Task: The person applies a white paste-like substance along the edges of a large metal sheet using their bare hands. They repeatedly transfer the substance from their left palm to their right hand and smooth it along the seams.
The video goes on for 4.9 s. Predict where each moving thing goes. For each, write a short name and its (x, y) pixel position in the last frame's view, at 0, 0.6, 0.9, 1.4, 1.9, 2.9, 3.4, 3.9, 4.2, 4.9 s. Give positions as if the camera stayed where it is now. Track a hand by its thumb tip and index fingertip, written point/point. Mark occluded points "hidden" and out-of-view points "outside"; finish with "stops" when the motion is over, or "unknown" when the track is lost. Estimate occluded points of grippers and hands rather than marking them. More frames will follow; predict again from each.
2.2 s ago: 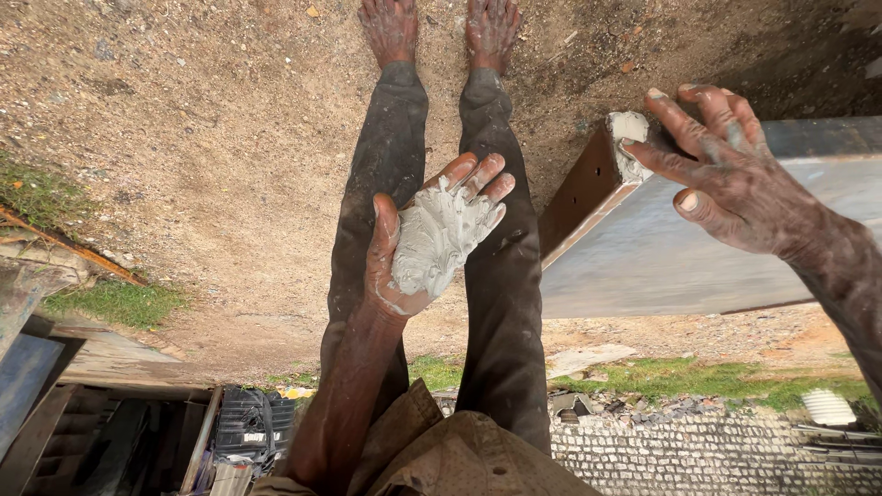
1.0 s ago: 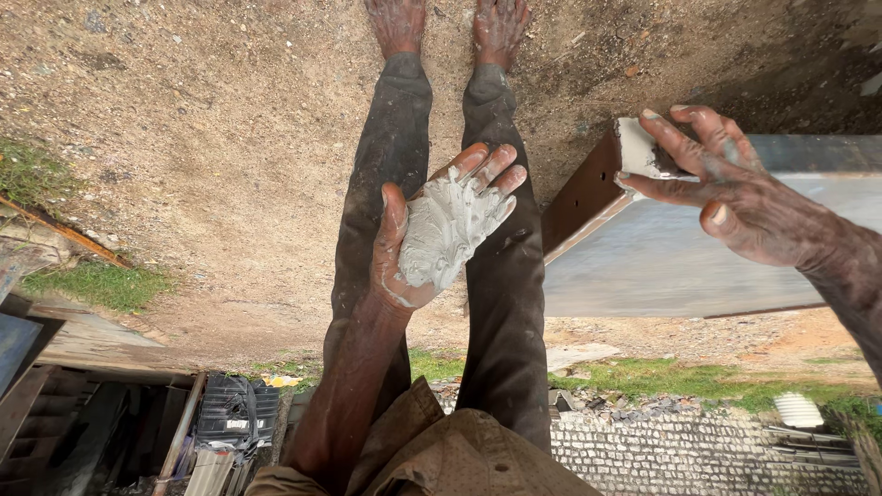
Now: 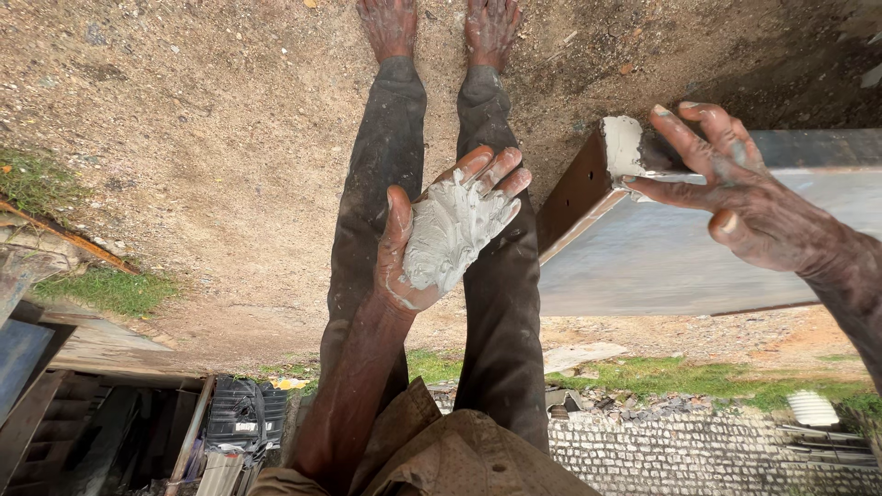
right hand: (726, 225)/(645, 178) (693, 188)/(647, 128) (688, 226)/(643, 155) (706, 178)/(651, 133) (678, 230)/(638, 157) (656, 236)/(645, 151) (674, 218)/(662, 151) (716, 215)/(679, 144) (700, 193)/(659, 139) (696, 222)/(638, 167)

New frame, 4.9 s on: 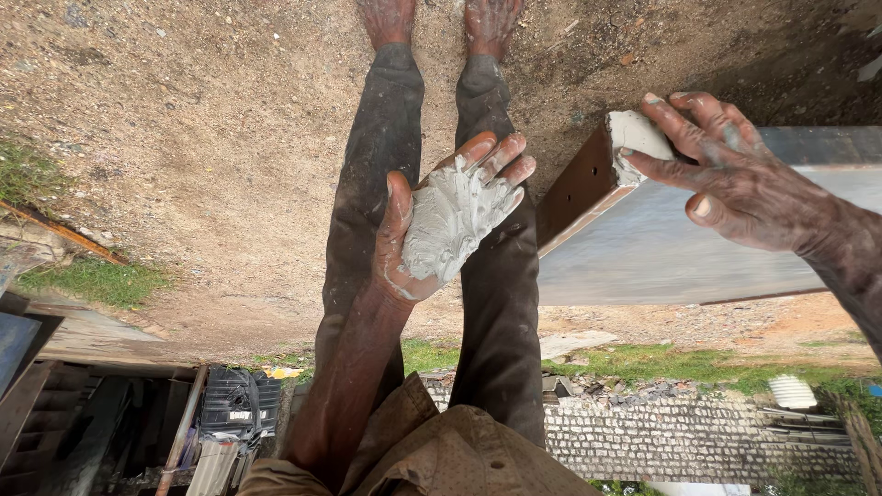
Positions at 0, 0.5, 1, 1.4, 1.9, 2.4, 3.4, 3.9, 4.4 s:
lump of white putty: (455, 219) (453, 220) (448, 220) (449, 225) (386, 256) (132, 462) hidden hidden hidden
left hand: (385, 176)/(492, 139) (381, 177)/(491, 139) (379, 179)/(483, 139) (378, 182)/(489, 142) (280, 196)/(420, 140) outside/(10, 324) unknown
right hand: (698, 218)/(640, 162) (726, 144)/(654, 104) (691, 179)/(624, 147) (831, 156)/(704, 123) (656, 307)/(648, 238) (635, 311)/(655, 265) unknown

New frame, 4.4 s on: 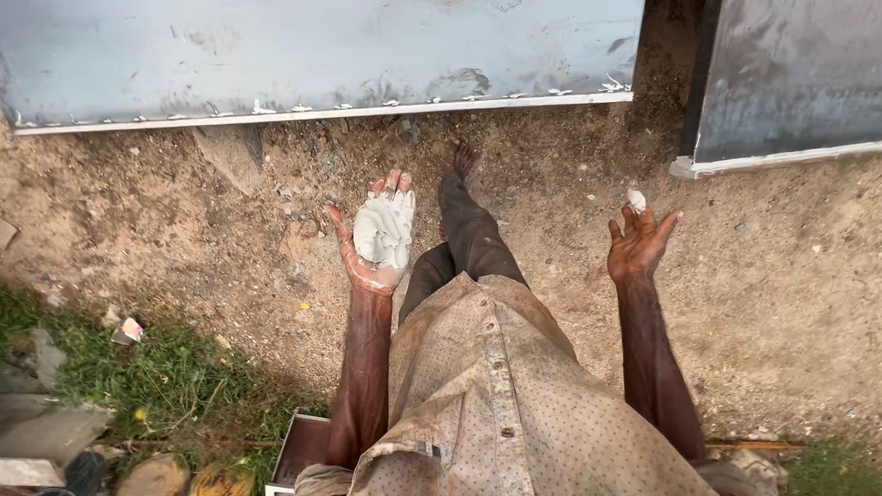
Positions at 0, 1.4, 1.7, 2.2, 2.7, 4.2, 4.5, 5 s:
lump of white putty: (383, 231) (344, 128) (352, 119) (352, 119) (349, 120) (400, 78) (446, 76) (449, 140)
left hand: (322, 210)/(381, 179) (314, 90)/(368, 116) (322, 82)/(379, 101) (324, 72)/(377, 106) (324, 73)/(373, 108) (384, 31)/(427, 58) (431, 30)/(473, 58) (452, 86)/(468, 120)
right hand: (680, 217)/(643, 204) (630, 142)/(651, 134) (634, 150)/(648, 129) (630, 162)/(662, 142) (616, 174)/(658, 143) (522, 151)/(546, 123) (482, 123)/(498, 101) (466, 136)/(471, 110)

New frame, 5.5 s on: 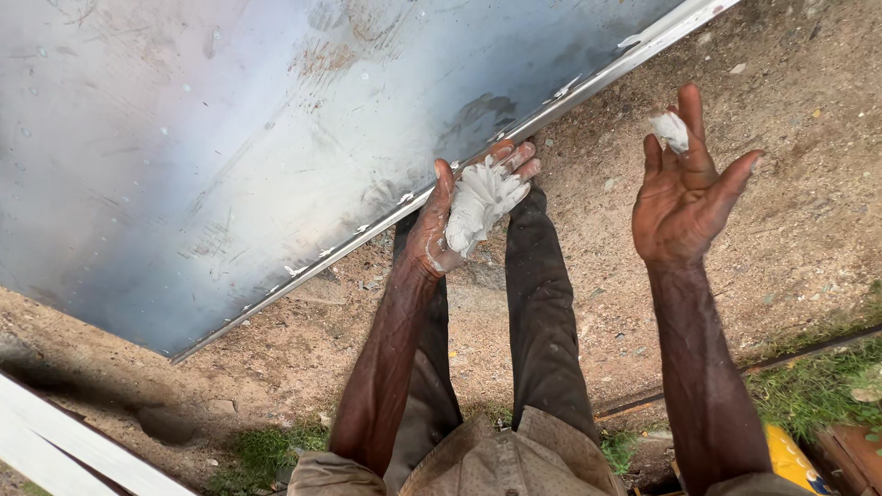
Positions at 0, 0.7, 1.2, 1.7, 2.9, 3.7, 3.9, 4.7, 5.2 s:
lump of white putty: (481, 203) (427, 236) (422, 235) (422, 235) (408, 236) (387, 210) (423, 211) (470, 260) (442, 276)
left hand: (431, 162)/(510, 148) (382, 201)/(449, 190) (372, 206)/(441, 194) (374, 205)/(440, 193) (360, 209)/(429, 190) (334, 179)/(410, 153) (375, 177)/(447, 159) (422, 223)/(493, 209) (414, 246)/(466, 244)
right hand: (763, 161)/(686, 122) outside outside outside (728, 75)/(767, 0) (586, 140)/(595, 77) (508, 232)/(517, 166) (742, 194)/(705, 136) (809, 50)/(844, 5)

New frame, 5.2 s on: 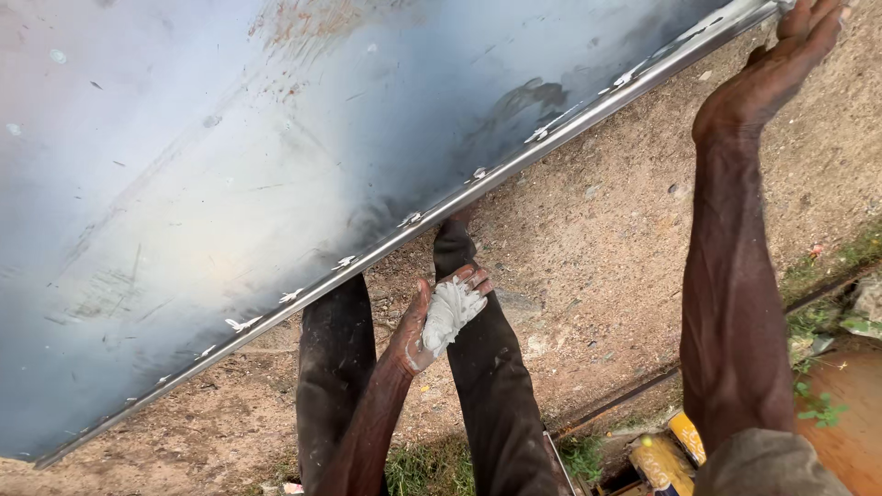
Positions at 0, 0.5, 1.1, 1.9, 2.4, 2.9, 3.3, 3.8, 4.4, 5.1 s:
lump of white putty: (451, 313) (451, 301) (453, 295) (445, 294) (443, 291) (447, 291) (451, 291) (453, 287) (446, 289) (389, 284)
left hand: (416, 278)/(472, 270) (422, 268)/(475, 260) (427, 264)/(476, 255) (420, 262)/(470, 251) (416, 261)/(466, 250) (423, 261)/(469, 253) (427, 259)/(470, 254) (427, 255)/(473, 246) (422, 257)/(467, 246) (347, 260)/(402, 232)
right hand: (823, 49)/(839, 9) (804, 66)/(788, 15) (723, 78)/outside (626, 130)/(666, 83) (588, 158)/(609, 110) (769, 106)/(816, 28) (804, 83)/outside (827, 58)/outside (678, 96)/(724, 43) (566, 171)/(580, 125)

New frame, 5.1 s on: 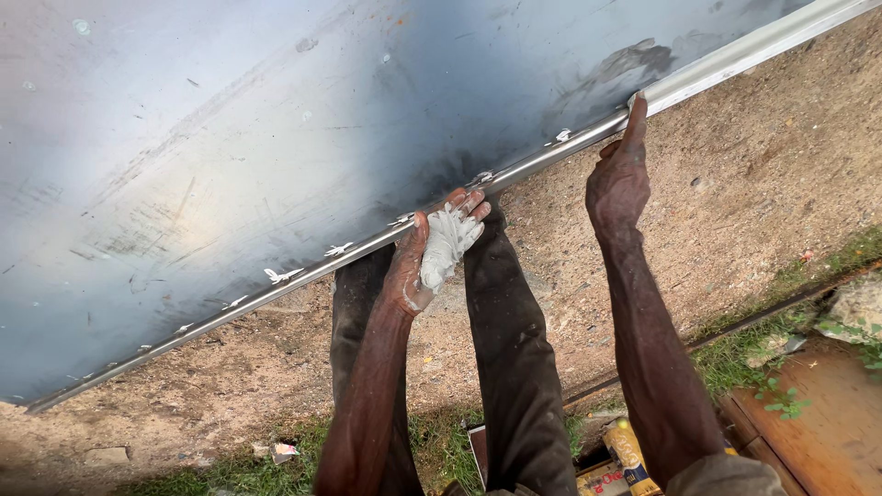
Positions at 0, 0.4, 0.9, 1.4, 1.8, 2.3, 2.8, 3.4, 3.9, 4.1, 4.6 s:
lump of white putty: (448, 244) (408, 233) (502, 277) (473, 305) (387, 338) (383, 327) (385, 320) (378, 318) stops
left hand: (414, 214)/(462, 193) (353, 192)/(424, 159) (463, 221)/(537, 220) (402, 263)/(495, 234) (345, 307)/(409, 288) (351, 294)/(411, 286) (356, 286)/(411, 279) (348, 288)/(405, 275) (344, 290)/(400, 278) unknown
right hand: (618, 149)/(645, 102) (568, 182)/(589, 126) (551, 341)/(531, 257) (692, 316)/(636, 268) (729, 163)/(721, 107) (677, 118)/(711, 83) (698, 137)/(693, 105) (631, 133)/(702, 74) (582, 158)/(620, 119) (564, 166)/(597, 129) (641, 172)/(688, 124)

